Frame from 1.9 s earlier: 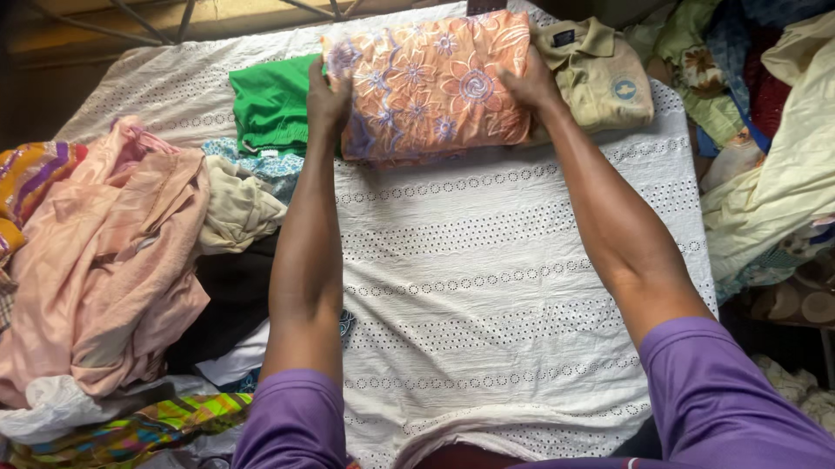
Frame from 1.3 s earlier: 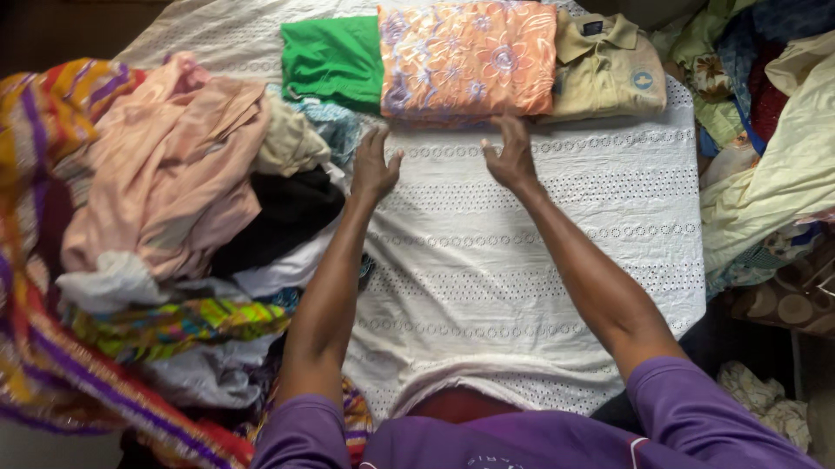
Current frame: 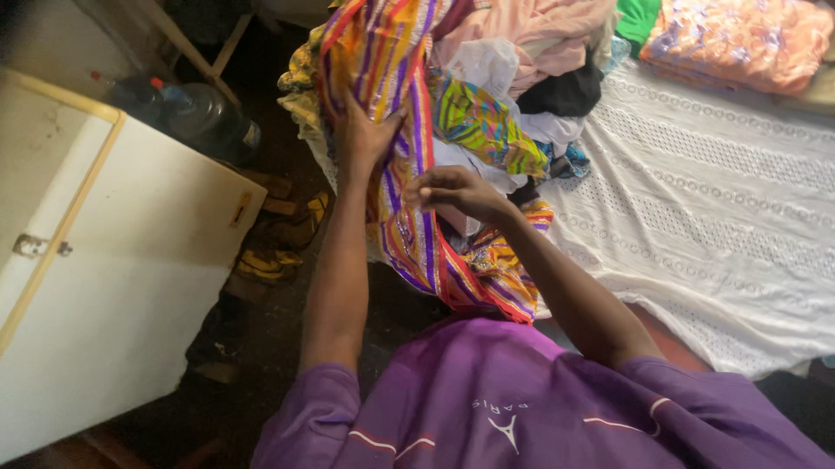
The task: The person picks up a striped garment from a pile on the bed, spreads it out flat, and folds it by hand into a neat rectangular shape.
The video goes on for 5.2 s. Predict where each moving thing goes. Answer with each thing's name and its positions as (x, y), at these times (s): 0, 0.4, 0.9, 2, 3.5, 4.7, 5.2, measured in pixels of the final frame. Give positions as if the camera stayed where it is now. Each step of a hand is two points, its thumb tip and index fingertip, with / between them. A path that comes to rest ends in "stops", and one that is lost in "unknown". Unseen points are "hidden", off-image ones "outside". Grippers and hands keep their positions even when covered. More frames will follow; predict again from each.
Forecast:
orange and purple striped cloth: (398, 150) (398, 135) (463, 129) (456, 154) (504, 368) (557, 388) (570, 340)
left hand: (401, 115)/(342, 85) (395, 99)/(371, 77) (400, 120)/(406, 109) (373, 106)/(395, 104) (553, 262)/(568, 251) (657, 295)/(652, 301) (700, 245)/(692, 261)
right hand: (426, 194)/(414, 191) (370, 173)/(364, 169) (299, 105)/(301, 93) (401, 119)/(396, 105) (520, 294)/(524, 283) (610, 302)/(620, 291) (645, 301)/(639, 302)

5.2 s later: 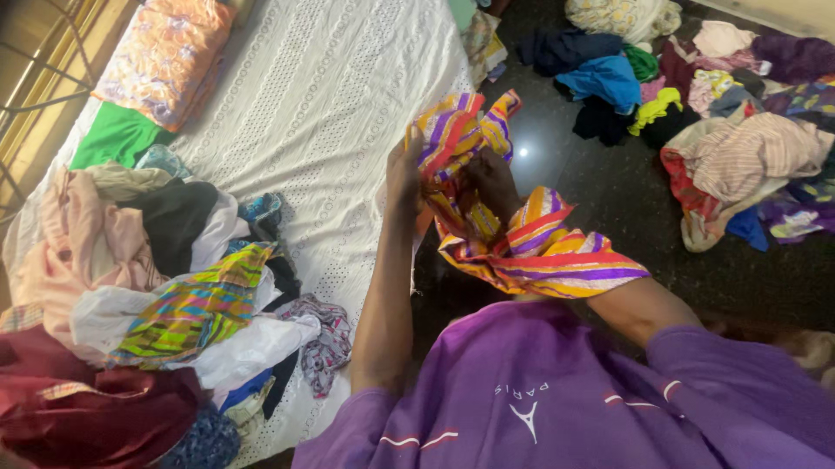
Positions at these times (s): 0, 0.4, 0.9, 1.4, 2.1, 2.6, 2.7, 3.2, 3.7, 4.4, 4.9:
orange and purple striped cloth: (502, 221) (496, 178) (539, 147) (517, 145) (510, 148) (526, 150) (524, 151) (535, 144) (539, 147) (506, 169) (517, 140)
left hand: (412, 125)/(429, 126) (403, 104)/(416, 89) (414, 107)/(424, 88) (418, 125)/(432, 112) (418, 146)/(434, 134) (443, 148)/(439, 146) (438, 156)/(422, 162) (470, 168)/(464, 169) (476, 126)/(447, 147) (377, 190)/(391, 203) (421, 207)/(419, 205)
right hand: (467, 162)/(468, 166) (455, 169)/(452, 174) (525, 171)/(515, 178) (537, 163)/(521, 173) (479, 102)/(475, 106) (479, 125)/(467, 125) (484, 120)/(474, 121) (505, 93)/(497, 92) (474, 114)/(466, 117) (523, 134)/(509, 131) (514, 24)/(516, 20)

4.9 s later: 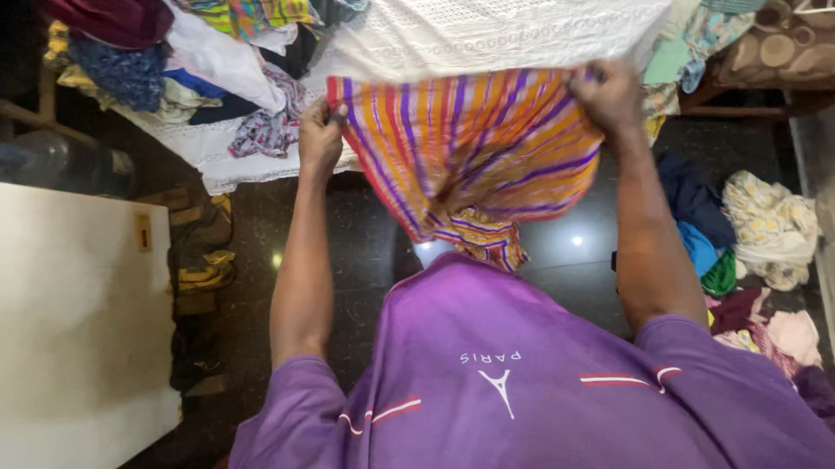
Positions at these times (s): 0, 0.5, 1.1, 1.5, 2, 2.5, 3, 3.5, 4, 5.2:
orange and purple striped cloth: (467, 156) (447, 150) (464, 131) (477, 112) (496, 8) outside outside outside outside (495, 42)
left hand: (346, 104)/(349, 102) (279, 98)/(271, 83) (293, 79)/(303, 90) (308, 63)/(319, 62) outside outside outside outside outside (393, 112)/(380, 113)
right hand: (572, 77)/(580, 79) (556, 135)/(556, 120) (653, 40)/(648, 50) (663, 1)/(658, 8) outside outside outside outside outside (485, 89)/(503, 62)

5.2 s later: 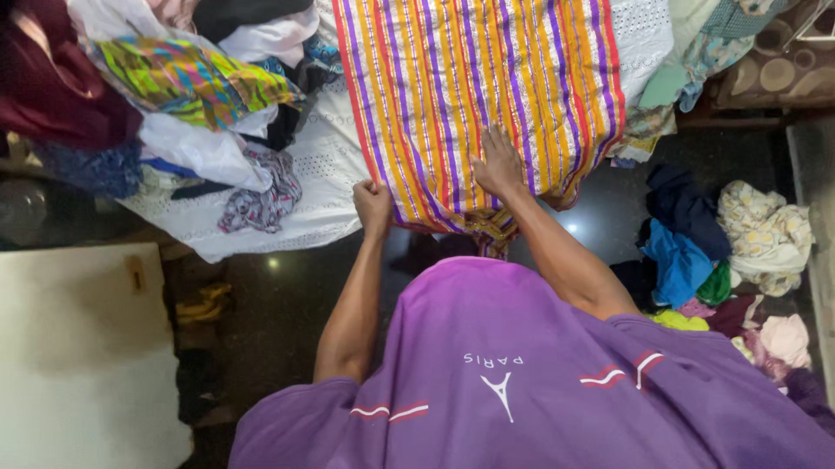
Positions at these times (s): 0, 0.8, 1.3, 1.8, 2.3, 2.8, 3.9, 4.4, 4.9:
orange and purple striped cloth: (480, 111) (482, 127) (456, 97) (477, 77) (488, 85) (489, 69) (508, 27) (512, 38) (518, 39)
left hand: (382, 184)/(369, 183) (409, 193)/(391, 176) (457, 169)/(440, 145) (464, 170)/(442, 140) (473, 165)/(454, 140) (452, 110)/(443, 83) outside outside outside
right hand: (473, 157)/(490, 129) (488, 165)/(486, 135) (598, 134)/(597, 128) (613, 119)/(605, 129) (606, 118)/(613, 102) (549, 100)/(545, 69) outside outside outside

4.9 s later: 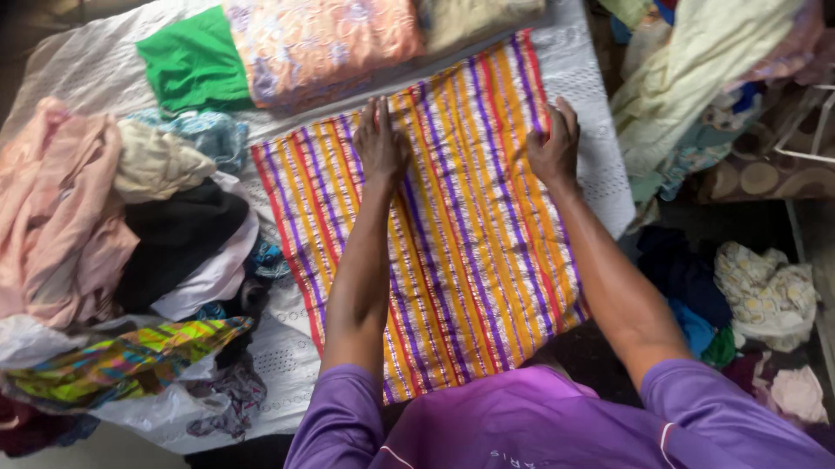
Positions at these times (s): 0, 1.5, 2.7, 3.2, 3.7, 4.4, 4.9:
orange and purple striped cloth: (428, 221) (434, 249) (369, 270) (382, 270) (388, 272) (379, 259) (394, 264)
left hand: (399, 135)/(381, 99) (420, 46)/(413, 50) (267, 131)/(265, 128) (265, 144)/(265, 142) (273, 143)/(266, 138) (322, 267)/(323, 257) (320, 264)/(317, 254)
right hand: (534, 130)/(548, 104) (481, 201)/(478, 196) (323, 289)/(327, 282) (320, 309)/(319, 303) (326, 301)/(326, 300) (330, 283)/(334, 278) (340, 284)/(331, 271)

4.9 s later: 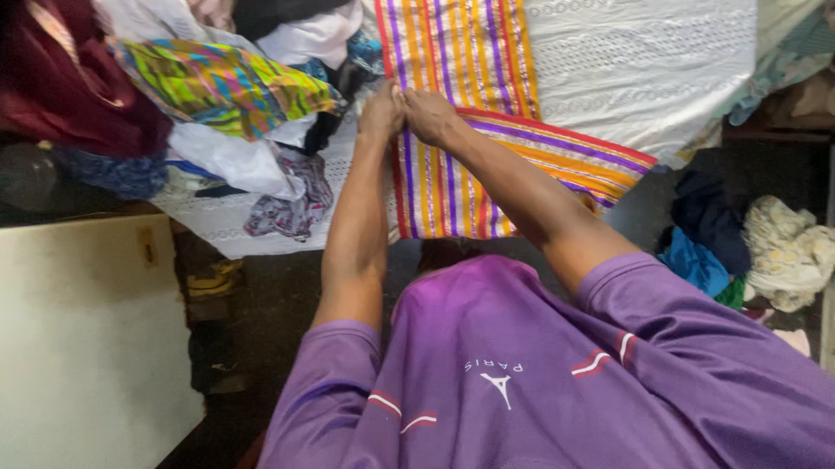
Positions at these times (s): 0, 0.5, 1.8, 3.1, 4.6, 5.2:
orange and purple striped cloth: (470, 111) (457, 113) (449, 129) (463, 136) (465, 109) (459, 106)
left hand: (397, 87)/(395, 80) (388, 112)/(384, 84) (420, 175)/(402, 173) (400, 229)/(403, 223) (457, 199)/(458, 173) (448, 185)/(430, 157)
right hand: (410, 116)/(405, 100) (487, 125)/(491, 113) (409, 223)/(413, 222) (538, 183)/(543, 183) (488, 196)/(479, 177) (480, 122)/(499, 79)

